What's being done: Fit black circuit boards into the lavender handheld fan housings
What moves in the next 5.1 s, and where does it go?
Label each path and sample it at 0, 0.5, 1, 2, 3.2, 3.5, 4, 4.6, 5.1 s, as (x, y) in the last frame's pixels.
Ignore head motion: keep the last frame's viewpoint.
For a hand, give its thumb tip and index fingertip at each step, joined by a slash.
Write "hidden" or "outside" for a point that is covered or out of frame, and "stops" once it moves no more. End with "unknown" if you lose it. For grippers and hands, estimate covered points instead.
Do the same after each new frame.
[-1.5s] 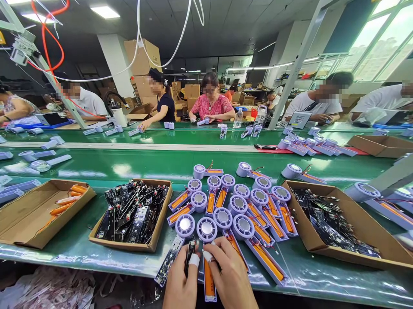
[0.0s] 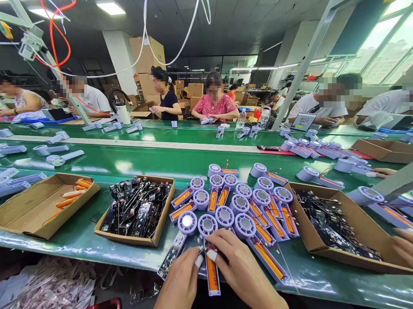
black circuit board: (200, 254) (196, 257) (197, 256) (198, 256) (191, 263) (196, 259) (193, 259) (196, 265) (198, 263)
left hand: (197, 261)/(207, 256) (196, 265)/(204, 249) (200, 257)/(209, 254) (197, 265)/(206, 254) (198, 264)/(202, 247) (190, 272)/(201, 244) (184, 279)/(205, 252) (196, 272)/(201, 254) (197, 274)/(201, 253)
right hand: (220, 252)/(206, 239) (221, 259)/(208, 257) (217, 258)/(207, 240) (214, 254)/(206, 253) (214, 251)/(206, 243) (235, 258)/(225, 247) (206, 250)/(205, 253) (207, 254)/(201, 255) (207, 255)/(199, 256)

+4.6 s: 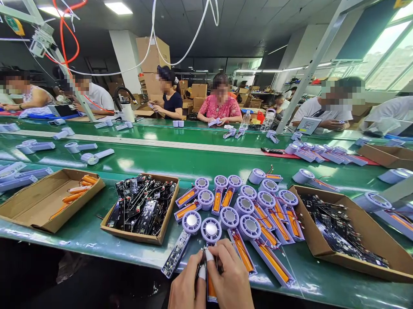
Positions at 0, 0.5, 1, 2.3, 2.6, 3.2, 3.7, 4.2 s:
black circuit board: (201, 264) (203, 262) (203, 262) (204, 266) (202, 269) (226, 278) (241, 277) hidden
left hand: (201, 271)/(205, 252) (202, 272)/(205, 252) (201, 273)/(207, 254) (203, 268)/(210, 256) (201, 264)/(208, 255) (208, 269)/(210, 255) (218, 254)/(218, 236) (209, 246)/(208, 232)
right hand: (212, 253)/(206, 254) (212, 253)/(204, 254) (213, 256)/(204, 253) (214, 255)/(207, 255) (210, 253)/(207, 260) (219, 253)/(212, 247) (233, 260)/(224, 247) (237, 254)/(224, 246)

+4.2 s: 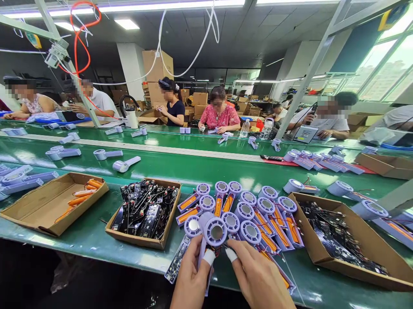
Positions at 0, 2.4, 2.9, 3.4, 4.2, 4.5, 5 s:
lavender fan housing with orange battery: (209, 249) (214, 247) (214, 247) (212, 246) (208, 245) (211, 247) (218, 251)
left hand: (211, 248)/(210, 236) (202, 246)/(207, 235) (212, 255)/(207, 239) (209, 249)/(202, 235) (208, 245)/(203, 231) (222, 260)/(210, 235) (212, 256)/(211, 239)

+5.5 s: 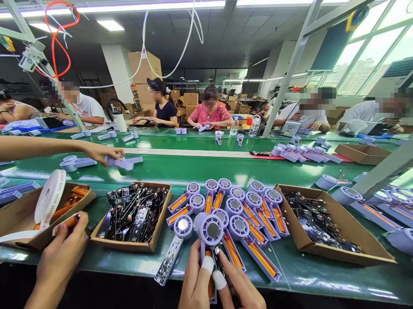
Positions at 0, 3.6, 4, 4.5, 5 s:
lavender fan housing with orange battery: (210, 250) (197, 234) (197, 234) (198, 236) (200, 240)
black circuit board: (219, 265) (199, 245) (199, 244) (201, 246) (202, 251)
left hand: (202, 258)/(202, 241) (172, 272)/(173, 252) (174, 269)/(176, 251) (172, 265)/(177, 250) (172, 265)/(176, 250)
right hand: (220, 275)/(216, 252) (215, 270)/(207, 244) (217, 270)/(206, 244) (213, 267)/(202, 244) (214, 267)/(203, 245)

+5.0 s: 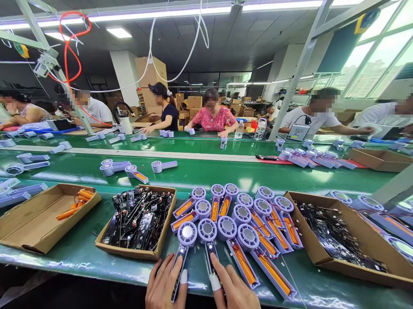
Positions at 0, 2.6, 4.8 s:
lavender fan housing with orange battery: (210, 252) (247, 169) (247, 169)
lavender fan housing with circuit board: (181, 256) (237, 170) (237, 170)
black circuit board: (213, 264) (251, 172) (251, 172)
left hand: (178, 275)/(182, 259) (162, 234)/(198, 229) (47, 245)/(54, 235)
right hand: (222, 280)/(210, 254) (180, 268)/(185, 287) (173, 197)/(173, 214)

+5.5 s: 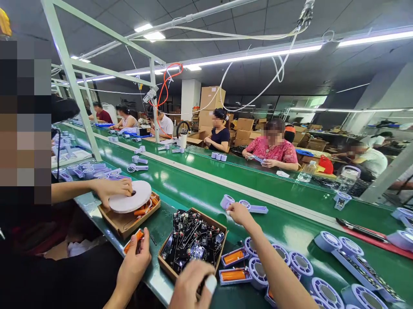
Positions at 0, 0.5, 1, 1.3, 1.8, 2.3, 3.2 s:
left hand: (146, 247)/(150, 242) (182, 250)/(191, 250) unknown

